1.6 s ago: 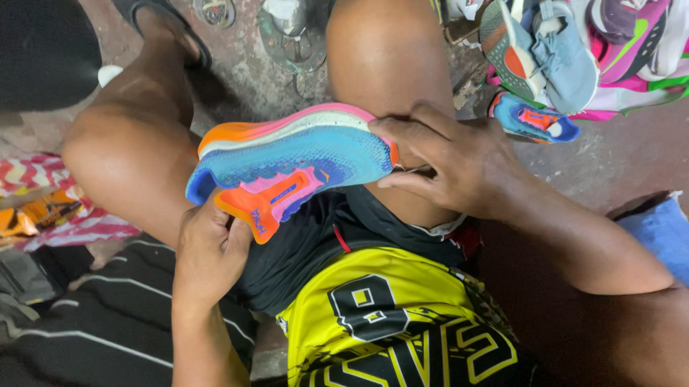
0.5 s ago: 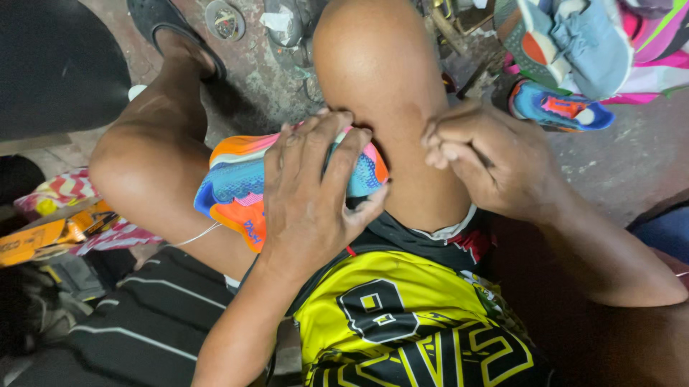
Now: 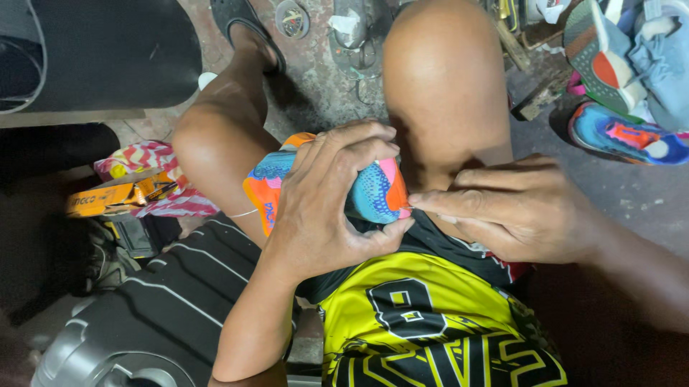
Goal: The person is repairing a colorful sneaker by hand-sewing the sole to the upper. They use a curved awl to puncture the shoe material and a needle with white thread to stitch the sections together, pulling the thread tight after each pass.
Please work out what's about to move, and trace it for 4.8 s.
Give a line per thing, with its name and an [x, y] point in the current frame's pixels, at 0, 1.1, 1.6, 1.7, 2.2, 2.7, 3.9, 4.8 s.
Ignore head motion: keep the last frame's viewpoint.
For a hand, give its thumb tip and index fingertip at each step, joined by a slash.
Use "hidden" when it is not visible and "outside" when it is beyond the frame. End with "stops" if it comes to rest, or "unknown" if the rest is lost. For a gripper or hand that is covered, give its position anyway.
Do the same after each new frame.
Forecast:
blue, orange and pink sneaker: [323, 183] [321, 184] [321, 161] [332, 153] [330, 159] [343, 157] [333, 160] [325, 163]
wooden-handled awl: hidden hidden [462, 182] [466, 182] [451, 179] [456, 178] [434, 174] [495, 201]
left hand: [405, 215]/[390, 147] [407, 211]/[393, 145] [399, 198]/[376, 141] [313, 183]/[294, 160] [301, 182]/[318, 167] [356, 172]/[364, 157] [351, 164]/[362, 148] [321, 183]/[333, 162]
right hand: [450, 216]/[422, 196] [478, 227]/[424, 197] [485, 205]/[447, 168] [488, 205]/[445, 167] [473, 199]/[432, 166] [475, 201]/[433, 165] [444, 199]/[414, 169] [298, 259]/[272, 203]

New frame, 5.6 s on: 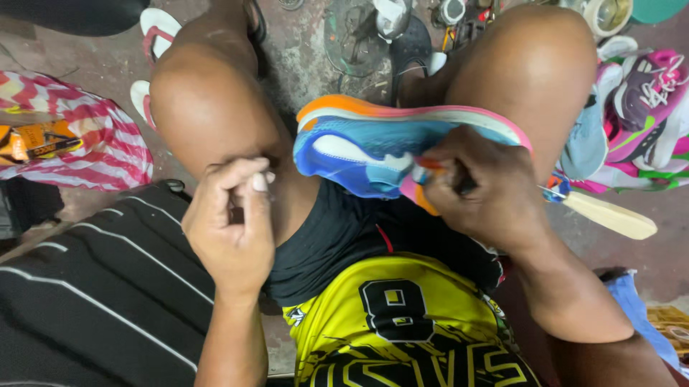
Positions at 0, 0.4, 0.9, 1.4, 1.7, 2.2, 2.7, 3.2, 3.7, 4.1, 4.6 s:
blue, orange and pink sneaker: [398, 145] [426, 144] [442, 141] [449, 136] [443, 140] [426, 149] [425, 148] [450, 148] [438, 147] [428, 152] [427, 143]
wooden-handled awl: [603, 213] [628, 215] [647, 217] [650, 216] [648, 215] [638, 195] [633, 197] [650, 209] [642, 211] [640, 206] [624, 207]
white thread: [269, 199] [384, 171] [433, 153] [305, 134] [458, 156] [417, 185] [341, 193] [322, 170] [452, 179] hidden hidden
left hand: [259, 171]/[258, 164] [327, 193]/[309, 166] [380, 174]/[375, 162] [252, 170]/[233, 158] [400, 168]/[387, 156] [340, 218]/[344, 206] [238, 201]/[240, 199] [187, 158]/[179, 164] [391, 180]/[393, 163] [368, 220]/[369, 209] [383, 187]/[383, 178]
right hand: [437, 173]/[435, 158] [476, 173]/[484, 156] [472, 172]/[476, 155] [483, 167]/[497, 148] [469, 167]/[476, 149] [451, 179]/[453, 161] [451, 178]/[454, 161] [492, 169]/[506, 151] [468, 172]/[472, 156] [446, 186]/[446, 169] [425, 198]/[435, 181]

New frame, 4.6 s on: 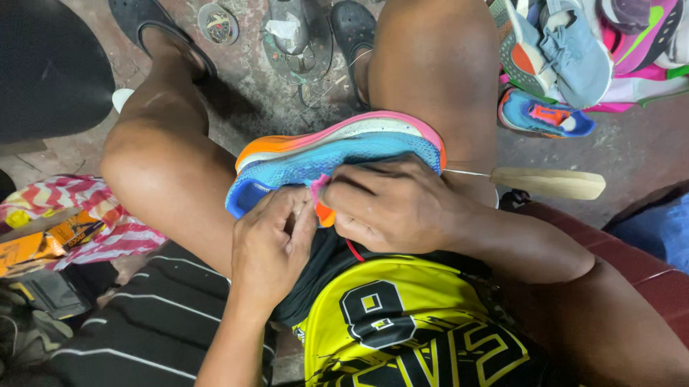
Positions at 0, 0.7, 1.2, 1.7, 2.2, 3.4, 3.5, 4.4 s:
blue, orange and pink sneaker: [334, 159] [332, 159] [326, 164] [336, 171] [339, 169] [313, 171] [313, 169] [309, 176]
wooden-handled awl: [538, 182] [525, 192] [532, 201] [547, 208] [547, 209] [430, 158] [430, 157] [430, 166]
left hand: [310, 211]/[308, 201] [320, 199]/[321, 195] [323, 200]/[320, 201] [338, 218]/[338, 193] [343, 221]/[346, 189] [330, 201]/[342, 171] stops
right hand: [337, 218]/[334, 202] [322, 218]/[324, 200] [333, 200]/[329, 182] [312, 242]/[304, 232] [301, 278]/[295, 233] [472, 171]/[423, 156] [472, 170]/[420, 156] [468, 182]/[431, 167]

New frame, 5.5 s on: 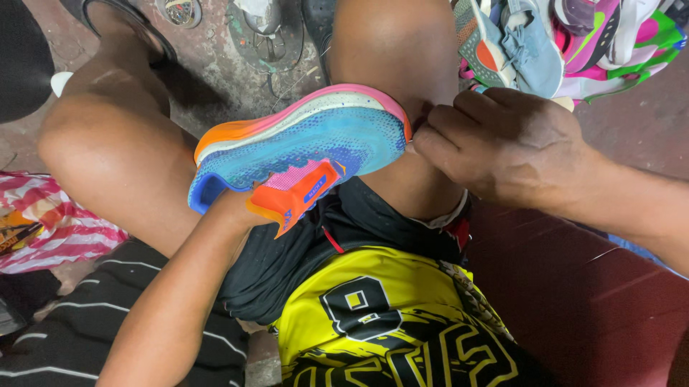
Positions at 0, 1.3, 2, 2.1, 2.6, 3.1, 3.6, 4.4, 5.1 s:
blue, orange and pink sneaker: hidden [354, 149] [331, 147] [324, 146] [306, 148] [305, 151] [303, 153] [300, 165] [301, 166]
wooden-handled awl: [501, 120] [506, 143] [493, 148] [489, 156] [503, 148] [490, 149] [477, 162] [489, 166] [495, 169]
white thread: hidden [451, 152] [446, 126] [429, 124] [430, 121] [423, 123] [430, 120] [429, 128] [429, 131]
right hand: [446, 140]/[433, 126] [475, 156]/[534, 136] [438, 174]/[453, 145] [433, 157]/[447, 132] [446, 150]/[452, 134] [447, 141]/[452, 135] [440, 140]/[450, 134] [444, 148]/[447, 139] [449, 149]/[452, 138]

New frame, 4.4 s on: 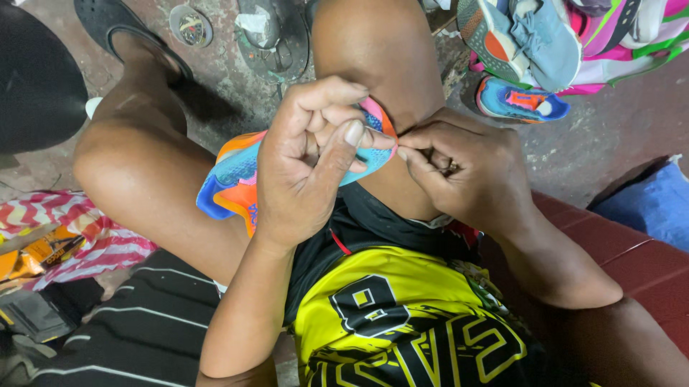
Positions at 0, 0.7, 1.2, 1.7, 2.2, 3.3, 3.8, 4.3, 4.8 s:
blue, orange and pink sneaker: [256, 177] [256, 178] [254, 181] [260, 170] [270, 162] [320, 160] [301, 158] [292, 162] [292, 162]
wooden-handled awl: [448, 167] [456, 168] [453, 164] [452, 163] [458, 153] [484, 153] [527, 137] [545, 146] [545, 150]
white thread: [381, 134] [382, 137] [384, 140] [380, 131] [387, 134] [390, 168] [413, 163] [440, 159] [442, 162]
left hand: [355, 127]/[351, 99] [354, 129]/[351, 101] [355, 132]/[354, 100] [351, 120]/[348, 92] [345, 119]/[342, 92] [357, 185]/[313, 89] [346, 193]/[315, 83] [377, 191]/[368, 184] [388, 201]/[372, 172]
right hand: [405, 151]/[405, 143] [412, 152]/[412, 141] [412, 153]/[411, 149] [406, 145]/[407, 133] [416, 154]/[415, 151] [435, 167]/[427, 153] [477, 156]/[474, 149] [492, 159]/[491, 154] [493, 163]/[494, 160]

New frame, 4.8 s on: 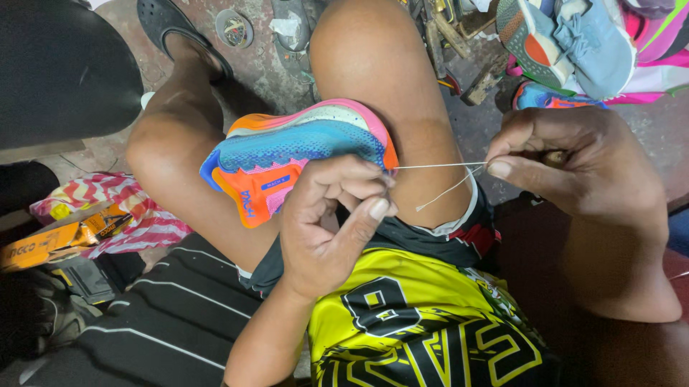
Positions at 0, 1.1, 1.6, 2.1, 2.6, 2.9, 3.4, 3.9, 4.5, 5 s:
blue, orange and pink sneaker: [293, 159] [283, 161] [294, 160] [285, 167] [306, 172] [304, 166] [329, 156] [324, 154] [310, 168] [294, 162]
wooden-handled awl: [554, 158] [576, 68] [509, 145] [477, 164] [446, 183] [445, 163] [471, 150] [460, 151] [449, 161] [430, 180]
white thread: [441, 166] [416, 143] [423, 138] [409, 192] [433, 183] [424, 164] [195, 215] [230, 203] [185, 223] [173, 210]
left hand: [381, 201]/[366, 172] [423, 197]/[401, 91] [426, 194]/[387, 79] [416, 196]/[387, 99] [257, 212]/[253, 189] [252, 200]/[244, 209] [122, 231]/[134, 258] [123, 227]/[125, 228] [260, 211]/[264, 199] [273, 188]/[264, 180]
right hand: [499, 169]/[500, 166] outside [523, 133]/[488, 126] [449, 191]/[435, 157] [390, 198]/[407, 144] [396, 180]/[412, 131] [417, 157]/[442, 125] [409, 160]/[432, 119] [397, 179]/[414, 132] [383, 194]/[393, 145]

